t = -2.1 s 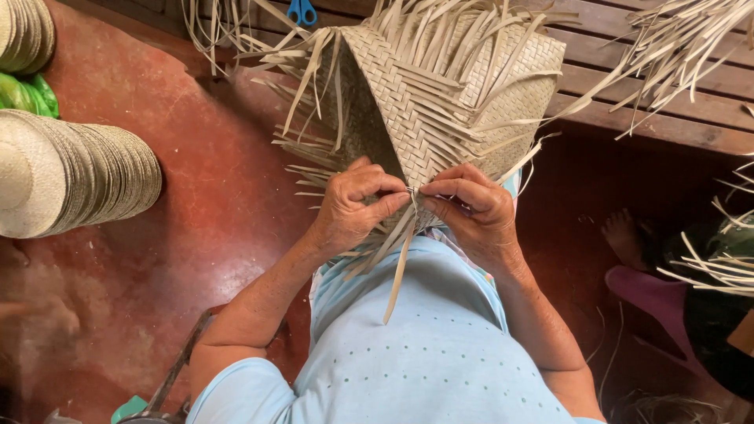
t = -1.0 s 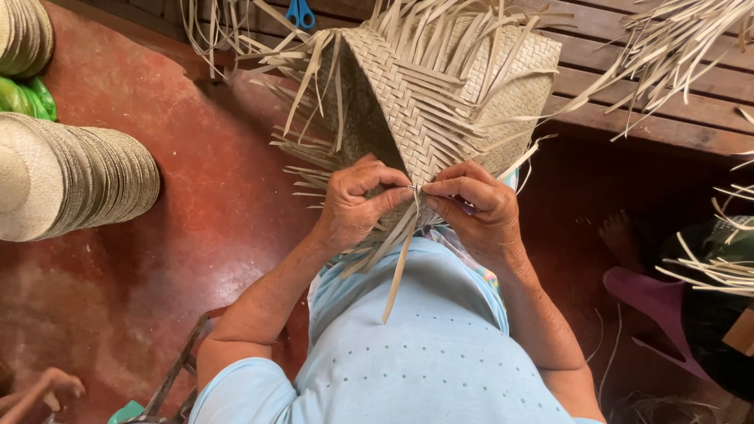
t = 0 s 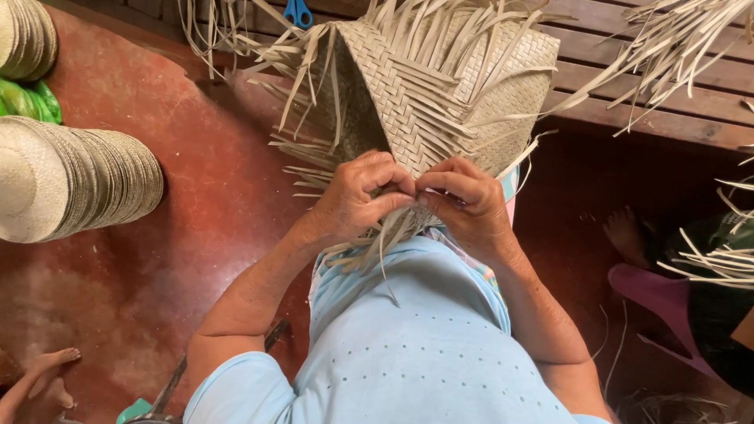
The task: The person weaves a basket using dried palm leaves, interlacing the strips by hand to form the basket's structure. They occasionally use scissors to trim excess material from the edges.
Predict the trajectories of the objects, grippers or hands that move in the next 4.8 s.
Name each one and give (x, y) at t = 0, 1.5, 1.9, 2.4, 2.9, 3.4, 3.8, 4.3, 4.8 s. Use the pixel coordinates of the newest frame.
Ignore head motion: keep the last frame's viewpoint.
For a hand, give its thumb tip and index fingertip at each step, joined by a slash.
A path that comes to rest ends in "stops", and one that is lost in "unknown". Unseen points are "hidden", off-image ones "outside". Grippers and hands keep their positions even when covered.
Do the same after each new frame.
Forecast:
left hand: (418, 200)/(413, 191) (404, 168)/(395, 182) (416, 184)/(403, 176) (393, 160)/(384, 192) (400, 167)/(394, 195) (412, 174)/(404, 196) (399, 179)/(408, 146) (422, 191)/(418, 188) (409, 186)/(402, 187)
right hand: (415, 196)/(415, 184) (450, 213)/(436, 203) (469, 220)/(457, 209) (446, 193)/(443, 184) (436, 192)/(429, 192) (426, 196)/(423, 190) stops

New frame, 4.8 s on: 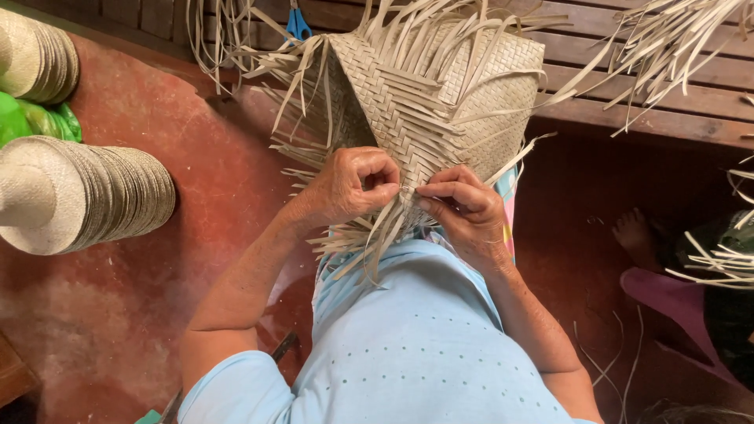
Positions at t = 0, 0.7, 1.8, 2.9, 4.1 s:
left hand: (402, 189)/(395, 190) (407, 188)/(400, 190) (377, 173)/(364, 163) (405, 189)/(393, 187) (399, 177)/(389, 183)
right hand: (416, 201)/(417, 189) (418, 201)/(421, 191) (421, 201)/(414, 189) (450, 206)/(443, 193) (428, 201)/(421, 197)

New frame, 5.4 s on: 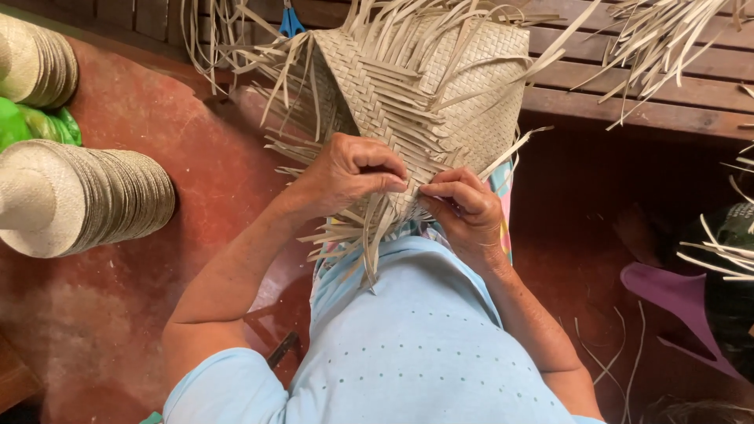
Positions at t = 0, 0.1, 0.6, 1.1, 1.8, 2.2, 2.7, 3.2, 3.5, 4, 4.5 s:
left hand: (408, 185)/(411, 181) (409, 183)/(407, 180) (409, 188)/(406, 177) (407, 192)/(406, 184) (418, 187)/(414, 179) (413, 173)/(401, 136) (414, 187)/(400, 187) (405, 181)/(393, 182) (376, 161)/(384, 185) (387, 173)/(389, 190) (387, 189)/(395, 191)
right hand: (418, 197)/(421, 191) (416, 199)/(421, 190) (418, 196)/(423, 188) (418, 196)/(423, 188) (422, 197)/(427, 187) (440, 197)/(421, 187) (442, 203)/(426, 190) (459, 214)/(463, 195) (414, 196)/(406, 187) (412, 194)/(401, 189) (408, 195)/(401, 193)

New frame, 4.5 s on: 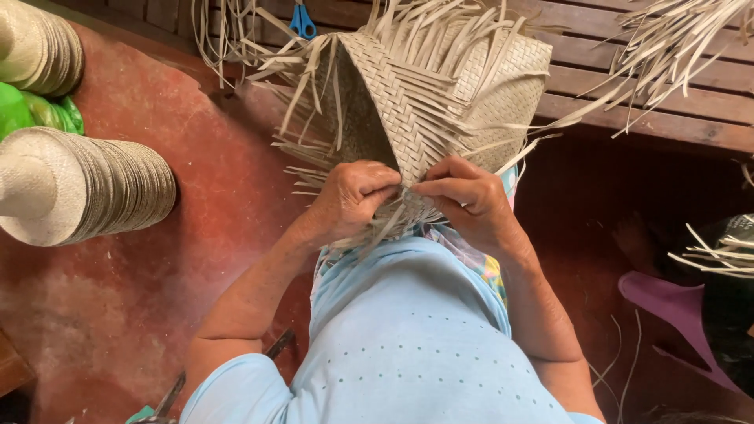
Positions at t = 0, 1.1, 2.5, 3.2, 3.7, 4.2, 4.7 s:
left hand: (399, 186)/(407, 189) (402, 195)/(408, 194) (401, 181)/(401, 179) (403, 176)/(388, 139) (408, 185)/(399, 200) (395, 167)/(389, 180) (401, 170)/(392, 193)
right hand: (421, 193)/(414, 191) (409, 189)/(408, 184) (415, 190)/(413, 185) (425, 193)/(402, 186) (427, 193)/(406, 185) (486, 233)/(469, 220) (505, 228)/(509, 212)

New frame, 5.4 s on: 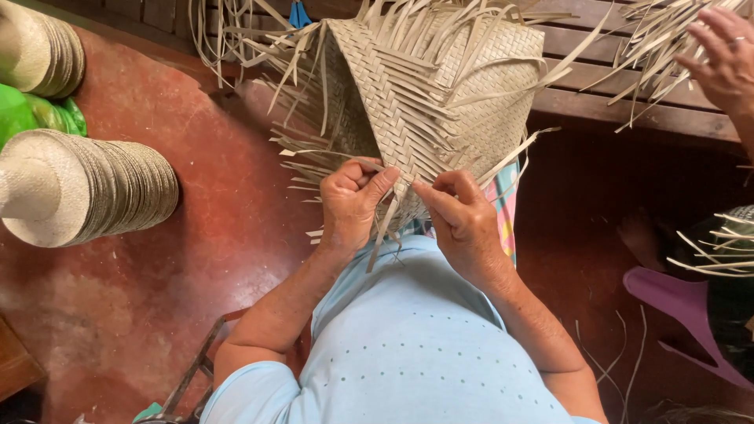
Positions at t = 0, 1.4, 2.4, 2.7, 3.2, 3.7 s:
left hand: (394, 167)/(385, 166) (401, 217)/(399, 215) (412, 185)/(408, 182) stops

